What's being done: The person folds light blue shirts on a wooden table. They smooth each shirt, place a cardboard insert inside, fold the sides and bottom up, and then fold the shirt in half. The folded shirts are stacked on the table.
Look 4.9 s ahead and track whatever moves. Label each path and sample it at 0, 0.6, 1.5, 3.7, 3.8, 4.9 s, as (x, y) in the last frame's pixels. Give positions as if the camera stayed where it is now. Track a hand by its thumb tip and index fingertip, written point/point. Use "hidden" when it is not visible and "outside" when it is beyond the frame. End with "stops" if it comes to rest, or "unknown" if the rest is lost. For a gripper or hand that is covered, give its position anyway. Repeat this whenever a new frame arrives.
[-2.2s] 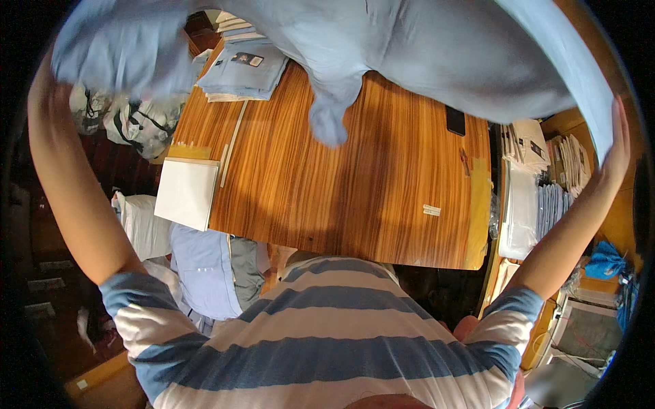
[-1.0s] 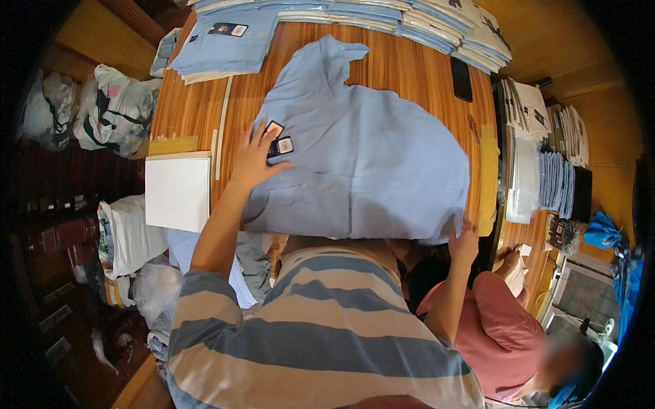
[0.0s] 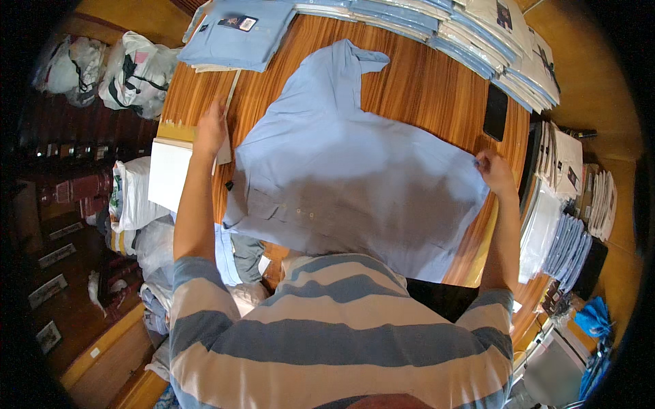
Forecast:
light blue shirt: (353, 184) (374, 170) (342, 175) (335, 189) stops
left hand: (230, 119)/(228, 98) (357, 94)/(360, 71) (270, 169)/(272, 158) (268, 172)/(267, 164) (269, 172)/(267, 164) (268, 166)/(272, 160)
right hand: (476, 170)/(481, 156) (449, 128)/(467, 115) (291, 176)/(296, 167) (307, 177)/(311, 170) (307, 177)/(311, 170) (307, 175)/(306, 167)

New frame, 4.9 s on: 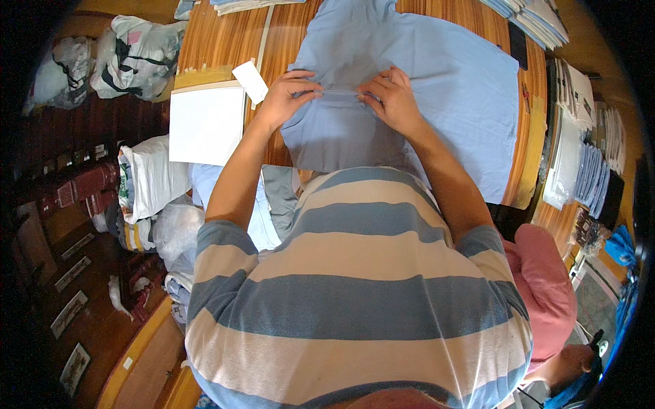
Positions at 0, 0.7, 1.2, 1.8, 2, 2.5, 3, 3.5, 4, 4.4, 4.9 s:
light blue shirt: (397, 110) (410, 120) (435, 203) (430, 71) (417, 81) (453, 104) outside (410, 102) (404, 98) (414, 94) (427, 89)
navy and white hang tag: (251, 82) (251, 82) (251, 82) (251, 82) (251, 82) (251, 82) (251, 82) (251, 82) (299, 43) (248, 69) (248, 69)
left hand: (317, 96)/(320, 89) (313, 159)/(305, 143) (170, 132)/(184, 125) (316, 142)/(296, 137) (318, 142)/(304, 143) outside unknown
right hand: (363, 98)/(361, 90) (494, 197)/(495, 192) (561, 191)/(553, 181) (494, 161)/(505, 165) (489, 163)/(493, 166) (609, 146)/(600, 133) unknown

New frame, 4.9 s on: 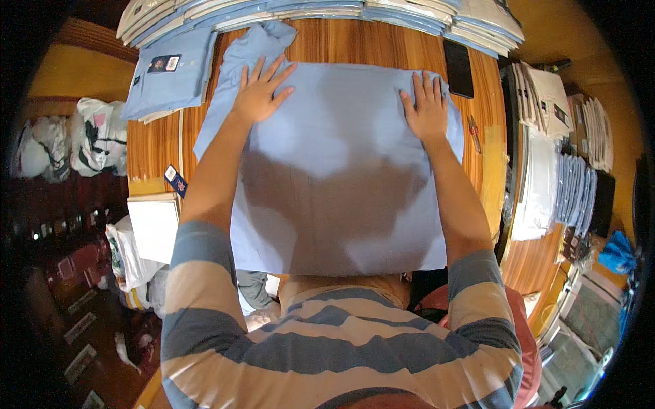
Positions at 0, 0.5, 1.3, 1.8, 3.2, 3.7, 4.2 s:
light blue shirt: (343, 164) (309, 180) (240, 200) stops
cardboard insert sheet: (154, 228) (154, 228) (146, 244) (206, 273) (242, 193) (214, 211) (207, 174)
left hand: (292, 89)/(294, 66) (224, 234)/(209, 214) (217, 300)/(210, 290) (205, 267)/(207, 254) (225, 212)/(212, 174) (223, 211)/(212, 176) (258, 290)/(253, 279)
right hand: (404, 95)/(418, 76) (416, 217)/(438, 194) (187, 251)/(176, 241) (295, 251)/(299, 211) (301, 172)/(309, 166) (295, 179)/(321, 169) (435, 258)/(434, 250)

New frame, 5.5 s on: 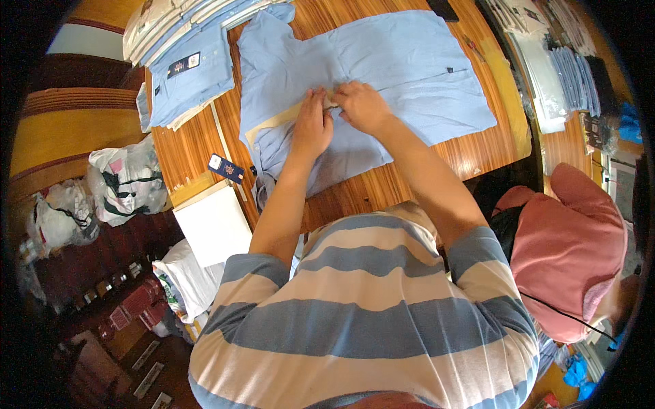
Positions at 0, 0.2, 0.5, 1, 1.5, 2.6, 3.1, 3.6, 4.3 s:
light blue shirt: (363, 92) (359, 88) (363, 74) (332, 92) (302, 109) (314, 113) (292, 109) (283, 110) (346, 101)
left hand: (328, 114)/(326, 96) (332, 107)/(323, 95) (325, 100)/(316, 91) (274, 159)/(265, 149) (271, 178)/(242, 170) (274, 192)/(266, 170) (278, 175)/(267, 149) (274, 176)/(264, 151) (261, 183)/(257, 159)
right hand: (343, 107)/(341, 97) (339, 107)/(338, 95) (452, 87)/(456, 81) (321, 159)/(311, 143) (251, 113)/(255, 112) (466, 118)/(471, 101) (255, 39)/(258, 27) (273, 16)/(277, 13) (466, 109)/(472, 89)

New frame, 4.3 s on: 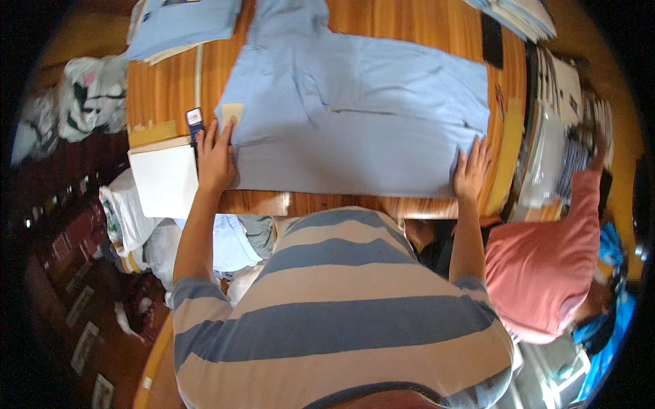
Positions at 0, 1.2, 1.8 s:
light blue shirt: (353, 118) (350, 125) (346, 133)
left hand: (227, 146)/(231, 120) (241, 175)/(241, 129) (231, 184)/(225, 149)
right hand: (463, 152)/(478, 138) (435, 179)/(435, 167) (430, 180)/(431, 167)

